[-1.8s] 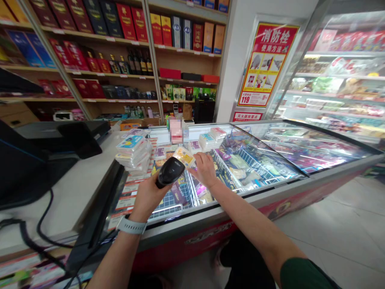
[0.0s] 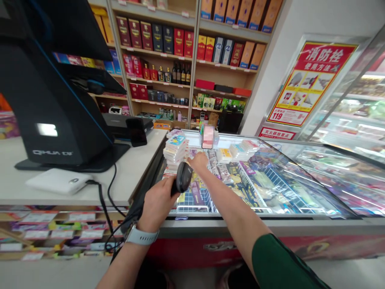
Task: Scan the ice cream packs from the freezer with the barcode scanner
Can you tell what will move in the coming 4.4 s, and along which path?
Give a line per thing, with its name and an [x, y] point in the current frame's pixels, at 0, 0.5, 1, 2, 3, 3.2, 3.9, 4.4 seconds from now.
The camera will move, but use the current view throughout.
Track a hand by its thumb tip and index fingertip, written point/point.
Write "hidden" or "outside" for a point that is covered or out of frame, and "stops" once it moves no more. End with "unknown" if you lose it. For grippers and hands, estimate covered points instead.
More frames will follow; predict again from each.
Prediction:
black barcode scanner: [183, 177] [194, 173] [202, 174] [203, 178] [202, 174] [201, 176] [185, 177] [177, 177]
purple and white pack: [193, 153] [210, 161] [215, 163] [215, 163] [214, 164] [217, 161] [226, 152] [226, 151]
left hand: [176, 192]/[176, 179] [196, 185]/[191, 180] [206, 186]/[198, 181] [195, 187]/[197, 179] [196, 185]/[195, 179] [196, 186]/[195, 180] [180, 188]/[180, 179] [170, 190]/[171, 179]
right hand: [188, 158]/[199, 155] [211, 172]/[217, 163] [217, 176]/[223, 165] [217, 176]/[224, 165] [216, 176]/[223, 165] [219, 173]/[227, 164] [226, 158]/[236, 158] [222, 161]/[222, 163]

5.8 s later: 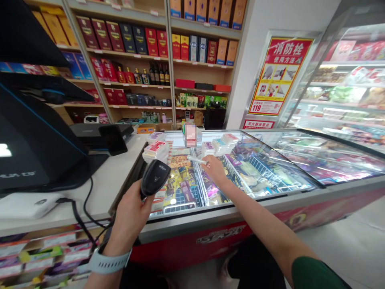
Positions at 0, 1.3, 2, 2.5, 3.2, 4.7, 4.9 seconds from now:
black barcode scanner: [155, 177] [185, 178] [183, 179] [173, 182] [152, 184] [187, 178] [187, 178]
blue and white pack: [196, 160] [203, 165] [210, 152] [209, 147] stops
red and white pack: [155, 148] [155, 148] [155, 148] [155, 148] [155, 148] [199, 162] [199, 162]
left hand: [152, 191]/[149, 181] [183, 190]/[180, 182] [181, 191]/[179, 182] [170, 193]/[168, 184] [149, 198]/[148, 189] [184, 190]/[181, 184] [185, 189]/[182, 185]
right hand: [202, 164]/[202, 162] [206, 173]/[212, 162] [209, 159]/[218, 153] [206, 147]/[218, 143] [163, 147]/[168, 156] [205, 167]/[206, 164] [206, 167]/[207, 164]

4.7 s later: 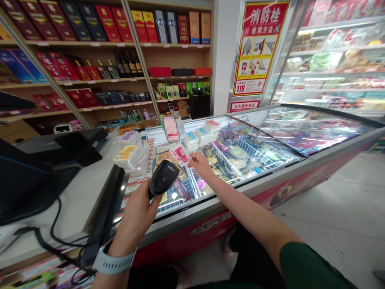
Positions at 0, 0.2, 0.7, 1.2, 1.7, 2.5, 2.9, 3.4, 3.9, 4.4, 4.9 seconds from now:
black barcode scanner: [164, 177] [164, 177] [164, 177] [159, 180] [151, 182] [109, 197] [110, 196] [156, 176] [166, 174] [165, 174] [161, 179]
red and white pack: [181, 156] [181, 156] [181, 156] [182, 150] [181, 149] [181, 147] [181, 147] [181, 147] [181, 147] [181, 147] hidden
yellow and white pack: [126, 153] [126, 153] [126, 153] [126, 153] [126, 153] [124, 154] [133, 151] [176, 153] [177, 155] [176, 155] [179, 151]
left hand: [162, 191]/[159, 185] [163, 190]/[160, 186] [162, 190]/[160, 186] [157, 193]/[155, 185] [148, 197]/[147, 185] [107, 215]/[107, 204] [109, 214]/[108, 204] [153, 190]/[152, 184] [163, 188]/[161, 181] [164, 188]/[162, 183] [159, 193]/[157, 186]
right hand: [187, 160]/[188, 157] [188, 160]/[189, 157] [187, 161]/[188, 159] [185, 147]/[186, 145] [179, 164]/[178, 160] [121, 154]/[130, 166] [140, 155]/[143, 160] [185, 158]/[186, 158] [186, 158]/[186, 159] [186, 159]/[186, 159] [185, 152]/[184, 156]

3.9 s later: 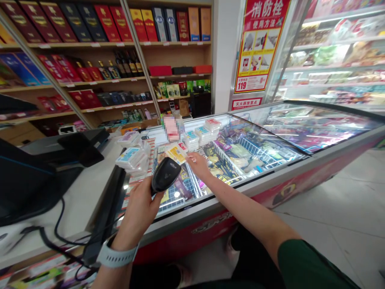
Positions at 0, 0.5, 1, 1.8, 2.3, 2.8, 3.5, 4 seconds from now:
black barcode scanner: [165, 174] [165, 174] [160, 179] [152, 184] [127, 196] [116, 201] [146, 182] [167, 177]
yellow and white pack: [177, 155] [176, 155] [179, 150] [181, 145] stops
blue and white pack: [129, 155] [129, 155] [129, 155] [129, 155] [129, 155] [149, 153] [176, 151] [176, 157]
left hand: [163, 188]/[161, 181] [163, 188]/[161, 183] [158, 193]/[157, 186] [148, 199]/[149, 187] [123, 212]/[125, 204] [112, 218]/[114, 211] [142, 199]/[141, 193] [162, 191]/[162, 182]
right hand: [186, 158]/[186, 158] [186, 158]/[186, 159] [185, 151]/[185, 155] [184, 152]/[184, 151] [145, 158]/[151, 161] unknown

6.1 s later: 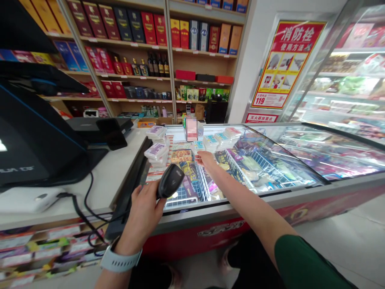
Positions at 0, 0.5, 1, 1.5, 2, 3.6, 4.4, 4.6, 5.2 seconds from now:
black barcode scanner: [170, 181] [153, 184] [149, 186] [163, 178] [187, 173] [179, 179] [147, 187] [135, 192] [140, 191]
purple and white pack: [156, 149] [165, 151] [174, 153] [183, 154] [193, 156] [199, 144] stops
left hand: [162, 195]/[164, 183] [146, 199]/[147, 189] [143, 201]/[144, 191] [158, 193]/[157, 185] [182, 184]/[181, 178] [172, 191]/[172, 181] [144, 200]/[142, 190] [131, 207]/[130, 197] [136, 205]/[135, 194]

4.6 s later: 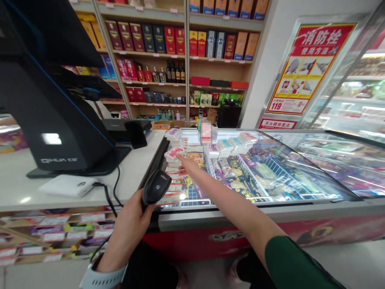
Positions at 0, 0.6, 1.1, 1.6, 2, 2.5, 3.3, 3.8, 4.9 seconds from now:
black barcode scanner: [156, 187] [161, 186] [186, 177] [204, 174] [204, 175] [199, 178] [193, 180] [181, 182] [171, 182]
red and white pack: [174, 153] [176, 153] [212, 157] [214, 161] [213, 162] [215, 151] [216, 146] hidden [213, 146]
left hand: [154, 200]/[152, 191] [158, 199]/[156, 189] [182, 189]/[181, 182] [200, 185]/[197, 181] [200, 186]/[198, 182] [194, 189]/[194, 180] [187, 190]/[187, 182] [175, 193]/[175, 184] [163, 194]/[165, 183]
right hand: [176, 154]/[179, 159] [179, 154]/[182, 158] [215, 164]/[217, 162] [220, 166]/[220, 165] [219, 167]/[220, 165] [219, 156]/[220, 156] [215, 151]/[216, 152] [208, 140]/[206, 140] [204, 133]/[208, 126]

